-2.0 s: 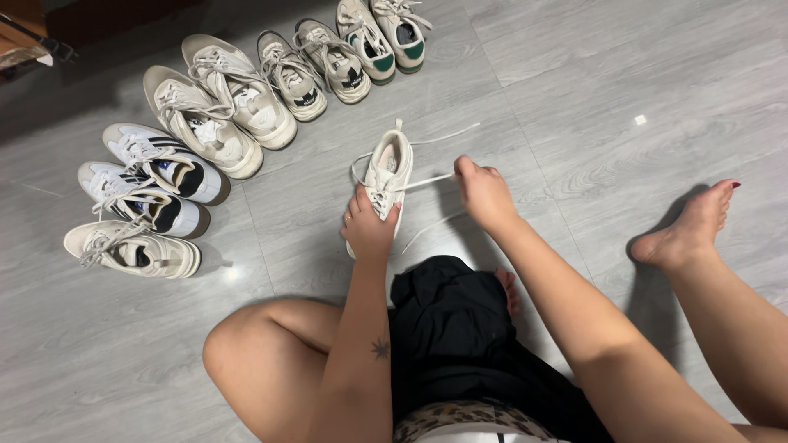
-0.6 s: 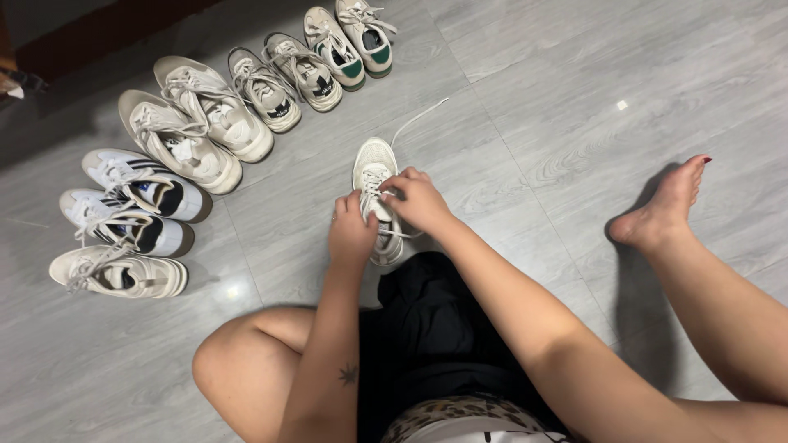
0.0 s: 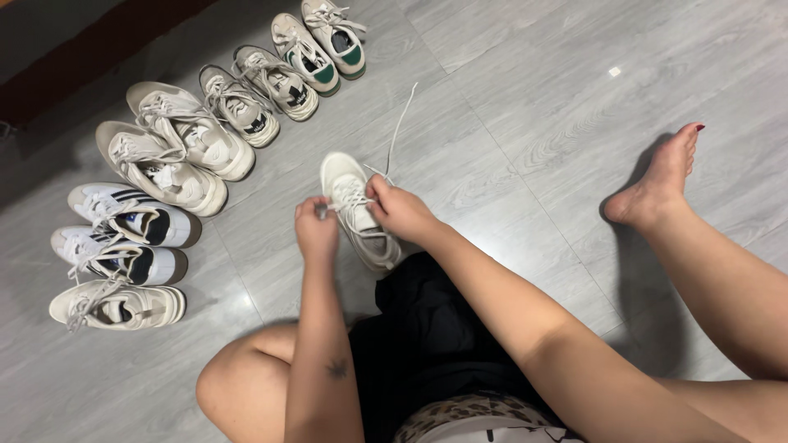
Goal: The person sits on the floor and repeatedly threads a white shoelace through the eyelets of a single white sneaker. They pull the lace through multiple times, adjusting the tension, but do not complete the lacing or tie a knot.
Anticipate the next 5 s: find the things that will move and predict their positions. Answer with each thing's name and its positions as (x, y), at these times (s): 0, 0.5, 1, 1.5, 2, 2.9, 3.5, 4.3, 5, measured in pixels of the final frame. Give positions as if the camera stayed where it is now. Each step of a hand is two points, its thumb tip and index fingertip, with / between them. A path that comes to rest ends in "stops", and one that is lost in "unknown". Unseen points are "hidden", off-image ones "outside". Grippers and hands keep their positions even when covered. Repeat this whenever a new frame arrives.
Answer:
white shoelace: (351, 199) (344, 198) (359, 199) (329, 209) (353, 203) (358, 193) (342, 205) (347, 190) (356, 191)
left hand: (334, 204)/(329, 194) (315, 208)/(307, 207) (356, 206)/(356, 200) (194, 241)/(182, 234) (347, 220)/(340, 220) (340, 219)/(338, 225) (345, 218)/(341, 217) (347, 218)/(332, 211) (343, 211)/(335, 192)
right hand: (370, 205)/(374, 194) (374, 199)/(375, 195) (363, 204)/(369, 198) (368, 209)/(362, 200) (366, 201)/(365, 199) (408, 162)/(410, 157) (353, 214)/(350, 206) (492, 154)/(493, 152) (374, 200)/(383, 190)

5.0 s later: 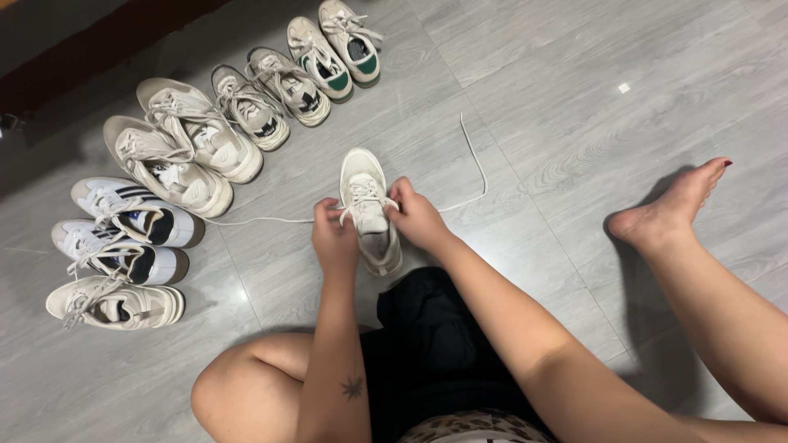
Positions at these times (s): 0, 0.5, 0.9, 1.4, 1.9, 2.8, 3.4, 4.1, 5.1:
white sneaker: (369, 212) (375, 212) (380, 211) (375, 218) (374, 213) (370, 219) (371, 222) (365, 223) (370, 233)
white shoelace: (366, 199) (373, 196) (379, 199) (356, 204) (351, 201) (357, 204) (363, 208) (354, 212) (355, 172)
left hand: (352, 218)/(345, 199) (356, 198)/(352, 189) (371, 203)/(371, 196) (304, 198)/(303, 188) (256, 201)/(253, 201) (366, 219)/(355, 215) (352, 226)/(346, 217) (332, 227)/(324, 221) (348, 167)/(353, 165)
right hand: (384, 209)/(393, 200) (387, 209)/(393, 206) (386, 210)/(392, 207) (384, 211)/(389, 209) (392, 208)/(396, 206) (368, 214)/(366, 208) (378, 212)/(384, 196) (387, 223)/(379, 209) (366, 184)/(356, 182)

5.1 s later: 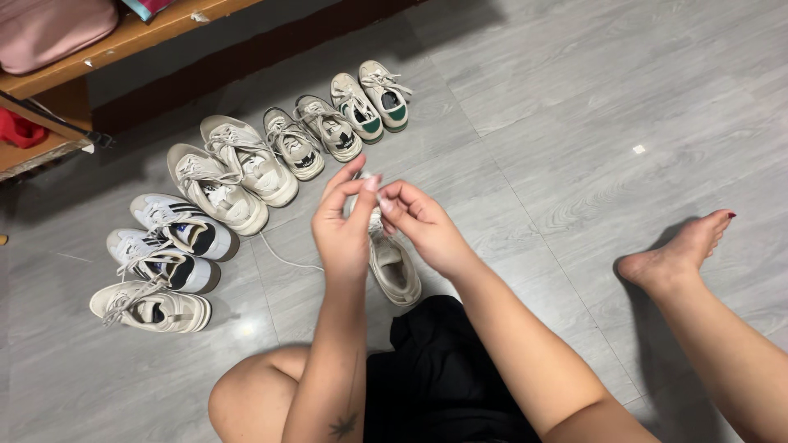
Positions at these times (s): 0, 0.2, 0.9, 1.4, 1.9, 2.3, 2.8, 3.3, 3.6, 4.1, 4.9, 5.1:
white shoelace: (373, 192) (361, 208) (366, 213) (372, 226) (372, 226) (371, 228) (391, 234) (388, 232) (376, 243) (375, 244) (380, 238) (375, 231)
left hand: (367, 186)/(372, 185) (328, 199)/(330, 205) (366, 220)/(364, 213) (381, 238)/(378, 238) (378, 237)/(378, 235) (380, 236)/(377, 231) (375, 247)/(330, 223) (370, 249)/(362, 245) (352, 259)/(351, 262) (222, 269)/(224, 277) (375, 252)/(367, 251) (368, 251)/(366, 250)
right hand: (382, 202)/(374, 200) (397, 208)/(386, 208) (373, 212)/(373, 200) (392, 230)/(391, 224) (391, 230)/(389, 226) (395, 226)/(391, 230) (549, 194)/(542, 195) (455, 224)/(452, 206) (395, 237)/(394, 238) (586, 164)/(577, 166) (405, 211)/(391, 208) (374, 234)/(375, 231)

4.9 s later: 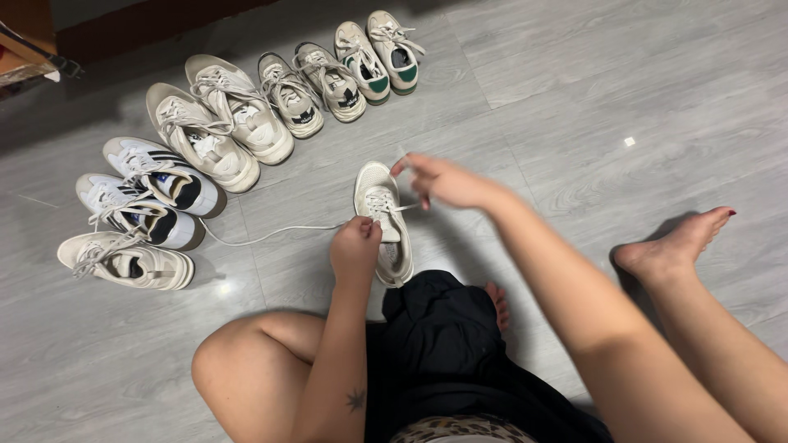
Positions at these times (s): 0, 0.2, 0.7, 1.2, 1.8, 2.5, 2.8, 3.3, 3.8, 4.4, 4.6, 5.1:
left hand: (377, 222)/(369, 221) (369, 221)/(367, 220) (365, 219)/(367, 219) (365, 220)/(367, 220) (367, 221)/(368, 221) (329, 211)/(331, 215) (97, 241)/(114, 239) (225, 275)/(219, 266) (245, 238)/(222, 245) (311, 183)/(322, 183) (362, 202)/(371, 211) (391, 211)/(387, 212)
right hand: (414, 181)/(399, 176) (379, 203)/(379, 200) (375, 213)/(377, 210) (384, 214)/(381, 212) (384, 222)/(381, 219) (396, 226)/(389, 194) (401, 226)/(414, 175) (393, 221)/(398, 195) (412, 216)/(411, 208) (406, 215)/(407, 215) (408, 209)/(405, 208) (406, 209)/(405, 208)

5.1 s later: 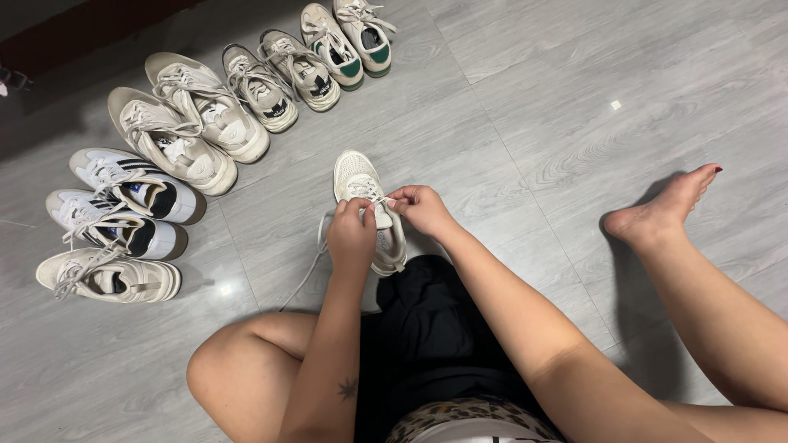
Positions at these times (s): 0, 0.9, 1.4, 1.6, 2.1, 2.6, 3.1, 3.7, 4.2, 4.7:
white shoelace: (366, 196) (367, 195) (366, 192) (366, 195) (372, 210) (373, 206) (367, 217) (361, 220) (365, 212) (358, 205)
left hand: (373, 206)/(370, 207) (377, 207)/(374, 208) (377, 207)/(374, 206) (375, 210)/(372, 209) (367, 222)/(311, 200) (369, 228)/(349, 211) (335, 217)/(334, 222) (235, 218)/(222, 212) (355, 225)/(353, 226) (352, 223)/(356, 222)
right hand: (390, 203)/(388, 201) (388, 205)/(387, 203) (385, 201)/(383, 204) (381, 202)/(381, 204) (468, 165)/(458, 168) (471, 181)/(465, 169) (406, 200)/(406, 208) (604, 89)/(580, 76) (430, 73)/(399, 53) (364, 200)/(357, 197)

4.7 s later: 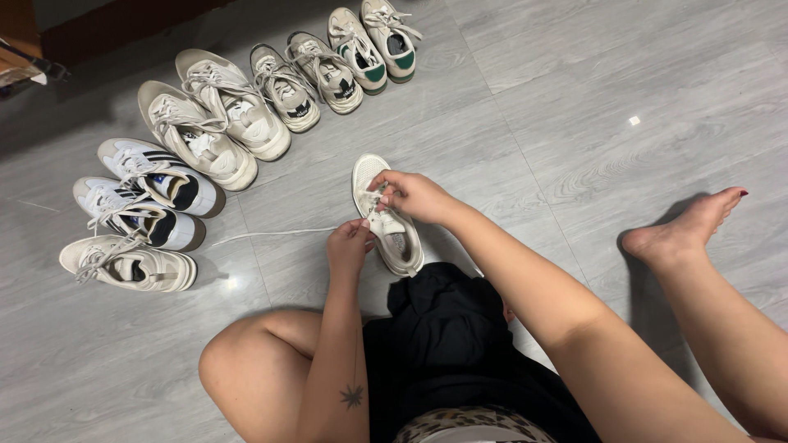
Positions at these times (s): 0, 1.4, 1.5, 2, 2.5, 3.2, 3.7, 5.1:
white shoelace: (376, 206) (376, 208) (374, 209) (372, 218) (386, 205) (380, 207) (381, 205) (386, 192)
left hand: (366, 222)/(370, 222) (368, 221)/(370, 222) (367, 222)/(366, 224) (197, 284)/(194, 273) (381, 221)/(375, 222) (253, 235)/(246, 239) (322, 159)/(333, 157) (396, 208)/(392, 210)
right hand: (381, 201)/(374, 197) (381, 220)/(383, 215) (383, 226)/(383, 212) (411, 221)/(416, 177) (406, 211)/(410, 200) (401, 214)/(410, 205) (403, 213)/(408, 202) (408, 198)/(406, 196)

